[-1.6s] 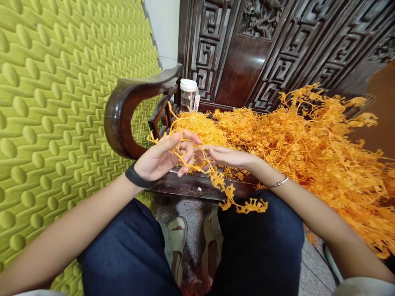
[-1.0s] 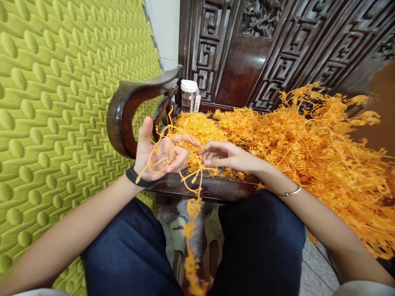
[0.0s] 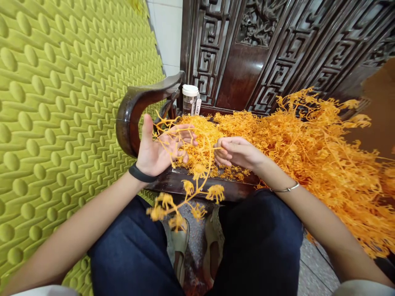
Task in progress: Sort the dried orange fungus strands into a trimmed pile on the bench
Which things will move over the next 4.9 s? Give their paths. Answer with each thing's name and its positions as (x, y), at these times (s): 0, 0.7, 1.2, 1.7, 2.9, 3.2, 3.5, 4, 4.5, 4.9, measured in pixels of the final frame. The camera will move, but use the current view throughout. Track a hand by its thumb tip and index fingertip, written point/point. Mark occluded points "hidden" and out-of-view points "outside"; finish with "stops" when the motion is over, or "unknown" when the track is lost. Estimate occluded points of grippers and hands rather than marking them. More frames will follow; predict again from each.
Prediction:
branching orange strand: (197, 169) (237, 105) (249, 152) (251, 127) (192, 178) (191, 181) (194, 192) (189, 177) (186, 173) (180, 177)
left hand: (147, 108)/(190, 127) (160, 117)/(179, 129) (160, 117)/(179, 128) (159, 118)/(176, 127) (197, 153)/(200, 151) (198, 153)/(196, 149) (205, 160)/(198, 153) (211, 164)/(204, 161) (208, 153)/(210, 150) (205, 159)/(217, 148)
right hand: (223, 143)/(228, 156) (238, 131)/(238, 135) (233, 135)/(235, 133) (231, 137)/(235, 133) (212, 189)/(203, 172) (214, 187)/(200, 162) (219, 173)/(208, 164) (210, 159)/(214, 161) (215, 150)/(221, 152) (216, 154)/(221, 155)

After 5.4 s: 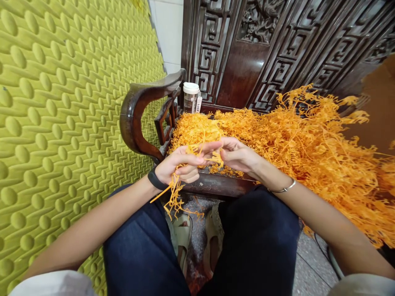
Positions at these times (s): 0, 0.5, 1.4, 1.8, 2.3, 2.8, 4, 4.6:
branching orange strand: (179, 177) (178, 182) (187, 174) (193, 172) (202, 165) (204, 166) (233, 236) (207, 193)
small orange sprig: hidden hidden hidden (214, 125) (202, 115) (203, 115) (223, 120) hidden
left hand: (204, 162)/(222, 149) (204, 166)/(207, 169) (208, 147)/(203, 160) (201, 138)/(201, 148) (195, 126)/(198, 135) (198, 121)/(202, 123) (274, 191)/(264, 209) (209, 149)/(210, 149)
right hand: (219, 156)/(216, 154) (225, 161)/(222, 160) (219, 145)/(221, 150) (209, 135)/(212, 137) (202, 121)/(202, 125) (200, 117)/(199, 121) (219, 120)/(220, 120) (210, 129)/(210, 126)

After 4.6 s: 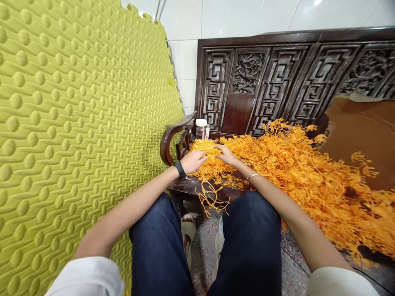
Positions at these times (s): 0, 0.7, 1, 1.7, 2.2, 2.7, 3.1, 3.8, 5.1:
branching orange strand: (208, 189) (194, 163) (188, 155) (188, 157) (185, 185) (181, 179) (188, 172) (179, 187) (178, 182)
small orange sprig: hidden hidden hidden hidden (209, 149) (226, 128) hidden hidden hidden
left hand: (209, 160)/(209, 160) (206, 168)/(206, 155) (200, 154)/(199, 157) (201, 153)/(192, 162) (208, 159)/(203, 165) (201, 167)/(189, 169) (201, 170)/(193, 175) (199, 175)/(193, 179) (196, 159)/(196, 163)
right hand: (213, 150)/(214, 148) (206, 164)/(208, 160) (204, 165)/(205, 162) (199, 166)/(202, 169) (216, 143)/(221, 147) (224, 132)/(227, 130) (211, 145)/(210, 136) (192, 166)/(192, 162) (195, 156)/(198, 154)

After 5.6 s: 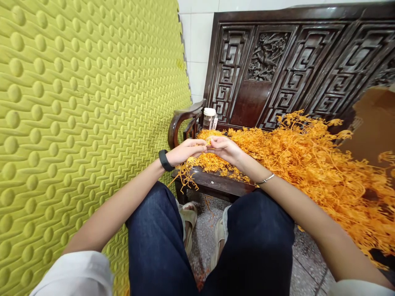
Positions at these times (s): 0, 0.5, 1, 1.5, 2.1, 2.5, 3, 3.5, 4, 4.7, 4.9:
branching orange strand: (186, 169) (188, 171) (187, 167) (173, 162) (182, 161) (187, 161) (182, 160) (183, 159) (180, 161) (175, 154) (178, 159)
small orange sprig: (209, 142) (212, 146) (208, 134) (243, 116) hidden hidden hidden hidden hidden hidden hidden
small orange sprig: hidden hidden hidden hidden hidden hidden hidden hidden (205, 138) (242, 125) (239, 119)
left hand: (208, 148)/(207, 152) (209, 152)/(211, 155) (205, 140)/(211, 143) (194, 142)/(198, 142) (196, 148)/(198, 138) (198, 148)/(198, 138) (200, 146)/(199, 148) (200, 145)/(198, 145) (202, 143)/(202, 145) (191, 141)/(193, 135) (197, 144)/(197, 140)
right hand: (209, 144)/(212, 146) (215, 147)/(215, 147) (205, 134)/(208, 135) (244, 117)/(245, 117) (220, 132)/(220, 124) (199, 150)/(200, 150) (200, 145)/(201, 140) (197, 147)/(202, 145) (203, 141)/(210, 141) (244, 120)/(246, 122) (239, 121)/(244, 113)

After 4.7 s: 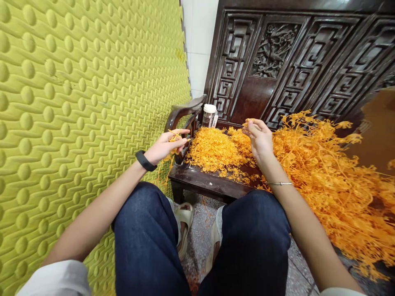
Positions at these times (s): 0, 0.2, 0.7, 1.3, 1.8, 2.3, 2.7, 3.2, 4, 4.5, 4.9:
branching orange strand: (171, 155) (174, 160) (179, 160) (184, 158) (177, 165) (178, 164) (179, 164) (174, 169) (177, 173) stops
left hand: (190, 141)/(192, 134) (196, 144)/(196, 140) (200, 155)/(200, 145) (201, 165)/(204, 146) (206, 151)/(202, 154) (204, 150)/(199, 151) (207, 152)/(202, 155) (207, 144)/(204, 150) (211, 144)/(212, 149) (212, 140)/(217, 145) (210, 136)/(215, 141)
right hand: (249, 119)/(250, 121) (244, 120)/(250, 112) (219, 141)/(220, 136) (193, 158)/(194, 156) (203, 147)/(209, 146) (203, 146)/(210, 143) (201, 149)/(207, 147) (205, 135)/(212, 140) (211, 130)/(219, 141) (212, 125)/(221, 136) (211, 121)/(221, 132)

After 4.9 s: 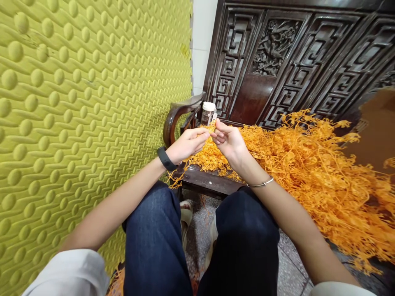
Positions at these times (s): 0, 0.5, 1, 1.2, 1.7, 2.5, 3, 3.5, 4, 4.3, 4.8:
branching orange strand: (180, 170) (182, 169) (179, 178) (182, 175) (182, 171) (191, 171) (190, 170) (186, 165) (184, 168) stops
small orange sprig: (212, 127) (212, 126) (250, 115) (236, 112) hidden hidden hidden hidden hidden hidden hidden
left hand: (210, 134)/(216, 139) (209, 134)/(214, 130) (210, 155)/(209, 149) (212, 152)/(212, 156) (207, 135)/(214, 154) (200, 130)/(205, 141) (207, 135)/(209, 148) (212, 145)/(208, 149) (215, 149)/(212, 154) (216, 148)/(215, 152) (215, 145)/(217, 147)
right hand: (212, 118)/(222, 129) (214, 119)/(220, 124) (246, 113)/(249, 119) (232, 113)/(238, 112) (219, 141)/(219, 135) (195, 160)/(197, 155) (209, 147)/(210, 138) (210, 147)/(212, 147) (216, 150)/(219, 147) (217, 148)/(220, 145) (217, 141)/(223, 140)

